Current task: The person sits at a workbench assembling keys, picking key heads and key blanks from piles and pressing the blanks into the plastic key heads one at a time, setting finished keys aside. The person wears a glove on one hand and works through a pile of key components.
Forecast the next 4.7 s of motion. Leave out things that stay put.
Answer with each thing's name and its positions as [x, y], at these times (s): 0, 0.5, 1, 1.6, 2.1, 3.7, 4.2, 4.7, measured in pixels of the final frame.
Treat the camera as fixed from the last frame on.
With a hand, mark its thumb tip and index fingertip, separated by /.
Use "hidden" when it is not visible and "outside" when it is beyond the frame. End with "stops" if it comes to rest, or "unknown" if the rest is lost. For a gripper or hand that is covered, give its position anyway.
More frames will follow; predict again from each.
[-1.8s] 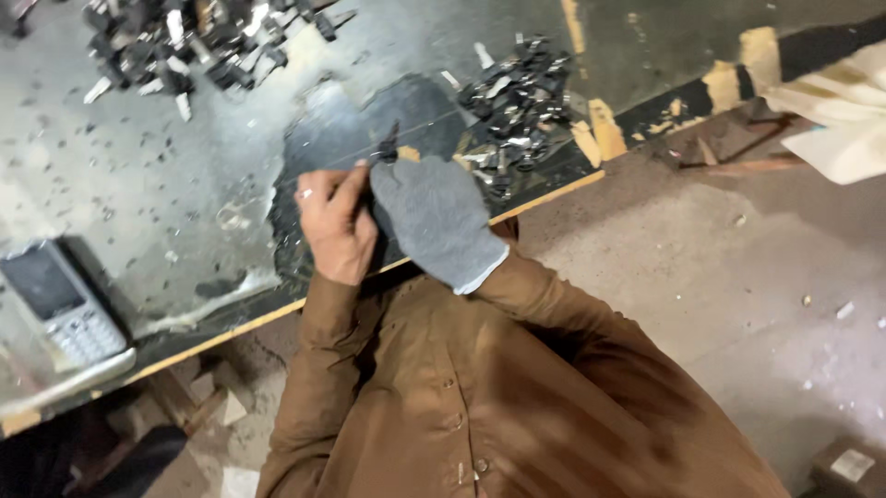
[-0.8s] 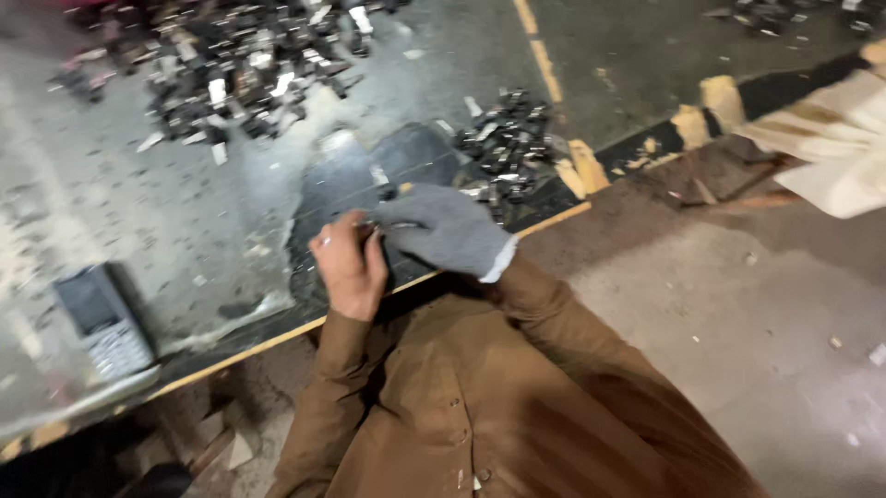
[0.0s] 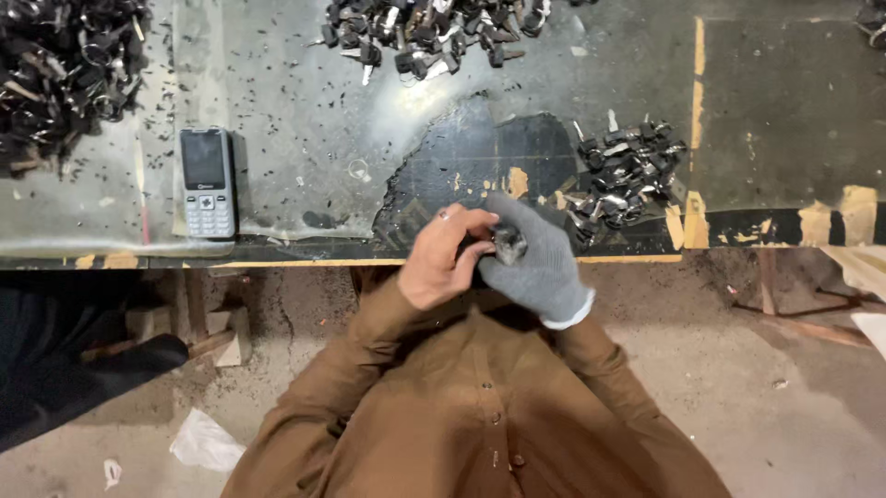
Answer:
tape-wrapped trimming blade: [509, 243] [548, 184] [496, 205] [498, 211] [500, 216] [548, 228] [535, 217] [503, 200]
black-headed keys on a ring: [485, 238] [498, 197] [482, 178] [487, 177] [487, 181] hidden hidden hidden
black-headed keys on a ring: hidden hidden hidden hidden hidden [569, 152] [512, 206] [490, 180]
left hand: [482, 243]/[481, 217] [471, 211]/[490, 185] [469, 204]/[479, 192] [476, 202]/[481, 188] [469, 208]/[461, 170] [533, 154]/[557, 130] [491, 225]/[505, 211] [470, 208]/[482, 194]
right hand: [488, 252]/[503, 196] [519, 196]/[557, 150] [492, 209]/[493, 185] [491, 206]/[490, 182] [494, 222]/[498, 192] [520, 244]/[541, 205] [508, 219]/[523, 197] [498, 210]/[502, 182]

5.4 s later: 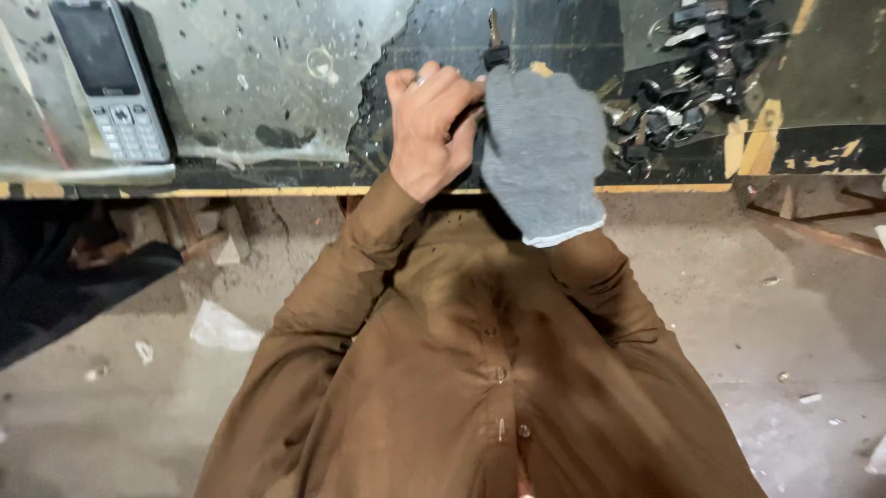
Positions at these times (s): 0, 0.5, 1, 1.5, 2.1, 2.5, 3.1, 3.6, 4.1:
tape-wrapped trimming blade: [525, 155] [535, 182] [561, 116] [548, 112] [531, 106] [519, 102] [530, 122] [505, 110] hidden
black-headed keys on a ring: [496, 65] [490, 172] [517, 70] [511, 71] [503, 67] [502, 62] [501, 57] [502, 61] [473, 75]
left hand: [481, 111]/[486, 89] [500, 192]/[493, 156] [486, 103]/[512, 76] [475, 113]/[490, 99] [484, 102]/[486, 93] [490, 97]/[489, 86] [471, 86]/[479, 46] [474, 106]/[464, 50] [452, 117]/[447, 72]
right hand: [495, 108]/[501, 83] [496, 184]/[546, 120] [546, 119]/[572, 77] [499, 121]/[505, 96] [498, 116]/[503, 94] [497, 111]/[508, 83] [514, 126]/[528, 91] [487, 113]/[487, 83] [474, 140]/[472, 106]

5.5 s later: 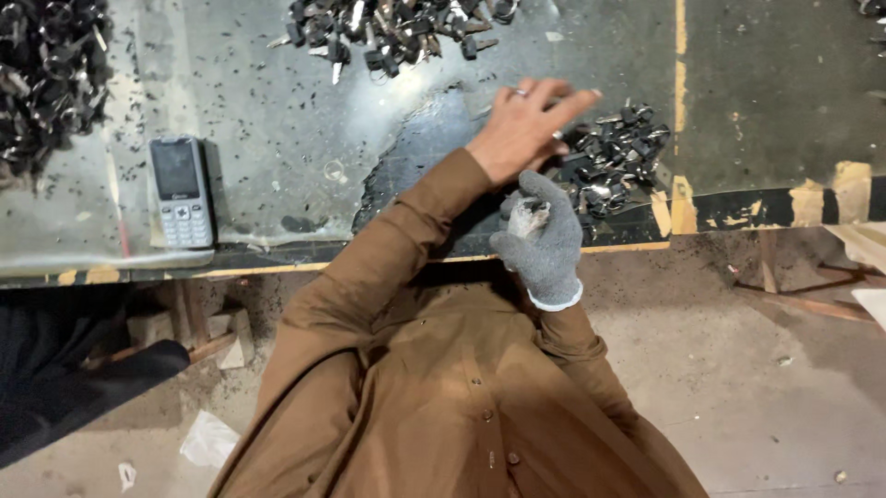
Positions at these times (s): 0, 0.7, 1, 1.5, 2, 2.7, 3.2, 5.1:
tape-wrapped trimming blade: [526, 217] [519, 225] [504, 240] [490, 198] [486, 191] [493, 197] [491, 206] [541, 214]
black-headed keys on a ring: hidden [454, 205] [483, 246] [481, 170] [476, 170] [479, 168] [471, 157] hidden
left hand: [583, 141]/[625, 86] [468, 198]/[461, 176] [465, 254]/[483, 236] [458, 197]/[465, 180] [457, 199]/[465, 189] [463, 193]/[466, 183] [448, 187]/[433, 140] unknown
right hand: [493, 235]/[530, 176] [484, 234]/[506, 197] [490, 234]/[487, 205] [484, 207]/[487, 175] [478, 198]/[478, 173] [478, 200]/[484, 178] [483, 210]/[486, 182] [518, 231]/[545, 175]

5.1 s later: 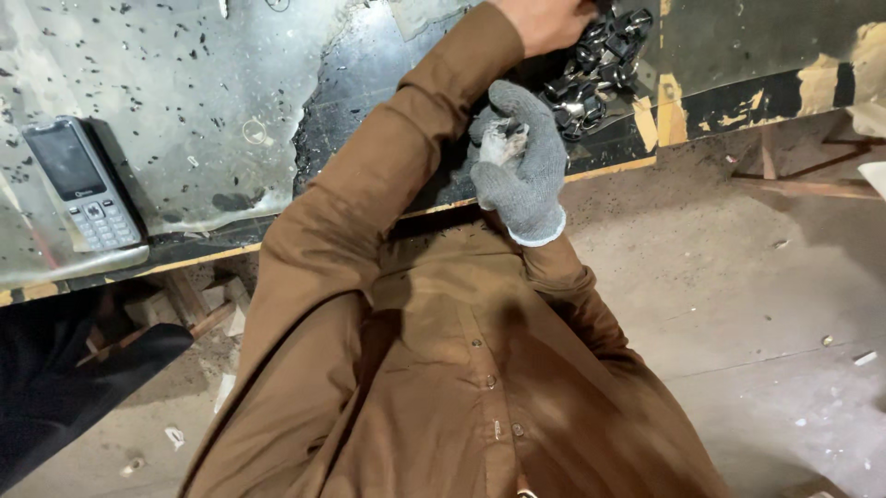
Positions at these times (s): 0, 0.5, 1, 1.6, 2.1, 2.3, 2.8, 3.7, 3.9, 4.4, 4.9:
tape-wrapped trimming blade: [504, 142] [467, 165] [451, 150] [433, 128] [420, 133] [463, 150] [489, 128] [432, 133] [438, 130] [432, 130] [426, 130]
black-headed keys on a ring: hidden [405, 176] [412, 101] [410, 96] [403, 91] [437, 162] [438, 187] [419, 98] [421, 100] [417, 90] [402, 99]
right hand: [480, 166]/[503, 93] [440, 177]/[453, 126] [439, 158]/[438, 114] [416, 134]/[417, 106] [415, 132]/[409, 99] [444, 159]/[461, 77] [450, 139]/[474, 63] [424, 140]/[417, 109] [426, 139]/[425, 100] [420, 140]/[407, 103] [415, 141]/[412, 115]

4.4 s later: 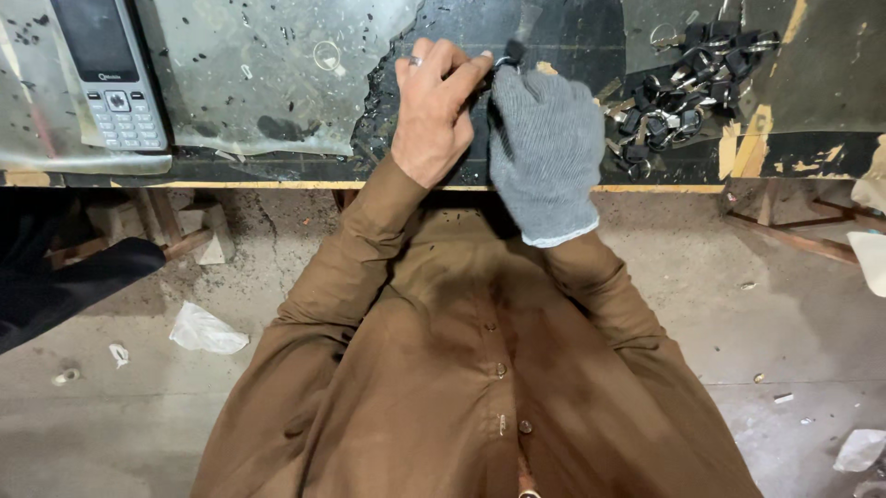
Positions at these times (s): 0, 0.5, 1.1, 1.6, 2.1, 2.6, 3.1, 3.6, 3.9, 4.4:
tape-wrapped trimming blade: [521, 109] [513, 107] [506, 115] [540, 252] [551, 232] [531, 173] [540, 178] [579, 121] [533, 130] [536, 120]
black-headed keys on a ring: [508, 59] [490, 65] [506, 70] hidden hidden hidden hidden hidden hidden hidden
black-headed keys on a ring: hidden hidden hidden hidden hidden [472, 164] [454, 145] [528, 78] [513, 80] [508, 74]
left hand: [466, 96]/[491, 64] [470, 105]/[485, 72] [466, 112]/[458, 51] [545, 47]/[587, 13] unknown
right hand: [501, 116]/[503, 73] [498, 116]/[504, 87] [494, 123]/[496, 89] [509, 289]/[528, 212] [511, 242]/[542, 201] [492, 182]/[517, 134] [504, 190]/[526, 135] [539, 123]/[587, 86] [519, 139]/[541, 96] [518, 118]/[530, 84]

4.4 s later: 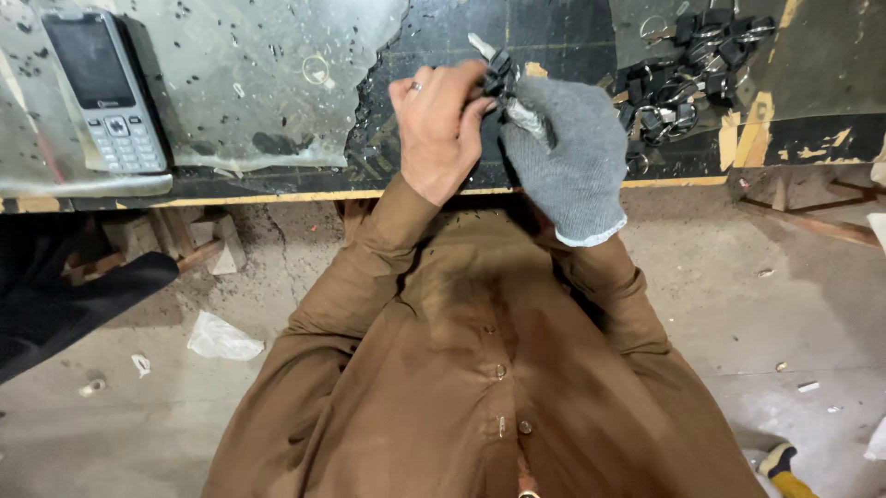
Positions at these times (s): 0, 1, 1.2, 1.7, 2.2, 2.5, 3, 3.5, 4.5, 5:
tape-wrapped trimming blade: [529, 120] [509, 126] [515, 109] [510, 123] [506, 137] [522, 157] [548, 188] [564, 221] [582, 152] [522, 126]
black-headed keys on a ring: [498, 76] [507, 63] [507, 58] [506, 60] [491, 72] [480, 77] [489, 140] hidden hidden hidden
black-headed keys on a ring: hidden hidden hidden hidden hidden hidden hidden hidden [513, 154] [498, 90]
left hand: [486, 102]/[488, 83] [477, 107]/[469, 51] [480, 109]/[472, 56] [474, 118]/[465, 62] [450, 109]/[461, 77] [455, 124]/[453, 85] [447, 126]/[449, 72] unknown
right hand: [510, 119]/[520, 85] [501, 126]/[507, 86] [498, 113]/[500, 77] [494, 121]/[496, 84] [492, 143]/[502, 108] [476, 138]/[474, 103] [529, 182]/[547, 130] [520, 251]/[551, 172] [549, 135]/[584, 77] [511, 138]/[526, 95]

